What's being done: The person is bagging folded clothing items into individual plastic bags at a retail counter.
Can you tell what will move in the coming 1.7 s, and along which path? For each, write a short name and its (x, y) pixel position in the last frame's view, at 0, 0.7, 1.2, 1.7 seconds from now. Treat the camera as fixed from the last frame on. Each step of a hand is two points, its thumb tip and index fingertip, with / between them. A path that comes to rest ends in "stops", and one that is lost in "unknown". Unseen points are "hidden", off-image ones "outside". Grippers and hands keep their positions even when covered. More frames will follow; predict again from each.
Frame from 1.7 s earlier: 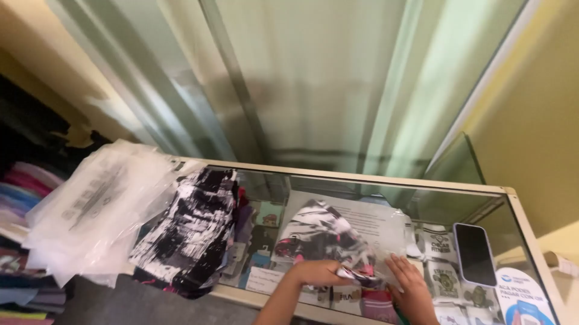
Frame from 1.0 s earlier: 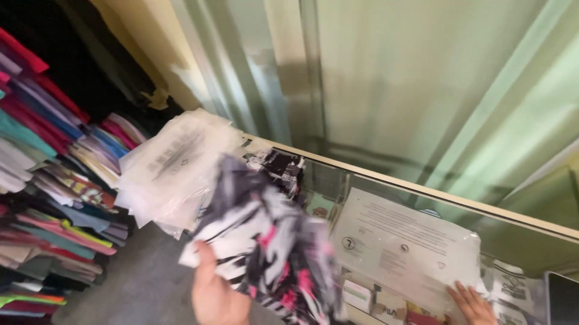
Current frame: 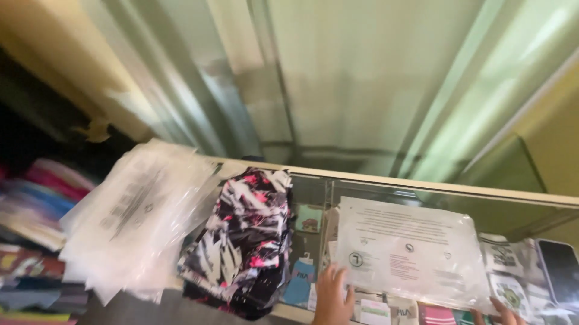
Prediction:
frosted plastic bag with text and L sticker: (409, 251) (382, 248) (381, 244) (384, 248)
left hand: (351, 286)/(347, 270) outside/(415, 323) (428, 322)/outside (431, 316)/outside
right hand: (475, 307)/(494, 296) outside/(441, 317) (424, 319)/(423, 321) (437, 322)/outside

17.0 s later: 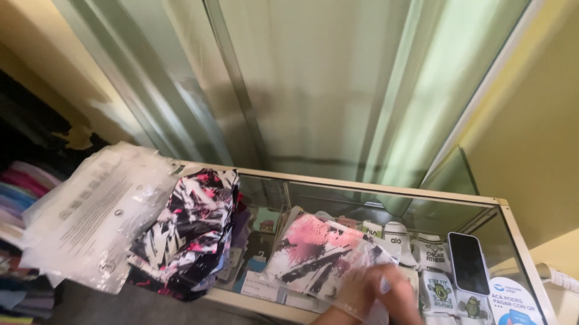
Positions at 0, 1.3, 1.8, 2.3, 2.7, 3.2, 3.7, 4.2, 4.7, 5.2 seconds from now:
pink, white and black splatter shorts: (317, 255) hidden (109, 265) (191, 221) stops
frosted plastic bag with care and recycling symbols: (339, 262) (339, 265) (340, 265) (341, 266) (342, 266) (357, 267) (361, 270) (362, 269) (376, 267) (370, 267)
right hand: (377, 279)/(373, 274) (392, 266)/(386, 249) (394, 266)/(387, 250) (393, 264)/(387, 248) (398, 265)/(401, 253) (324, 318)/(319, 307) (330, 323)/(322, 309) outside/(326, 319) (335, 323)/(336, 319) (343, 322)/(343, 323)

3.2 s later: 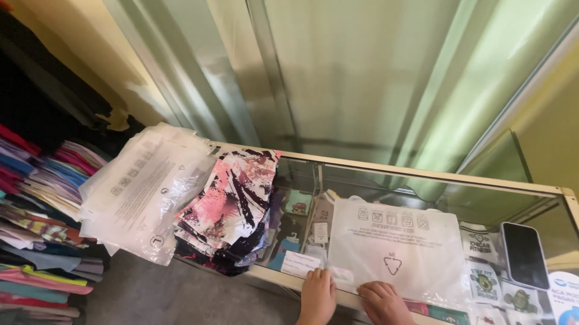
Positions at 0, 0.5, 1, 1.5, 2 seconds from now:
frosted plastic bag with care and recycling symbols: (396, 253) (399, 256) (401, 255) (417, 254) (408, 253)
left hand: (334, 284)/(330, 283) (336, 275)/(325, 268) (335, 274)/(328, 269) (369, 295)/(366, 295) (362, 305)/(356, 293)
right hand: (362, 300)/(357, 289) (368, 306)/(359, 292) (371, 310)/(364, 301) (375, 306)/(377, 302) (380, 306)/(380, 306)

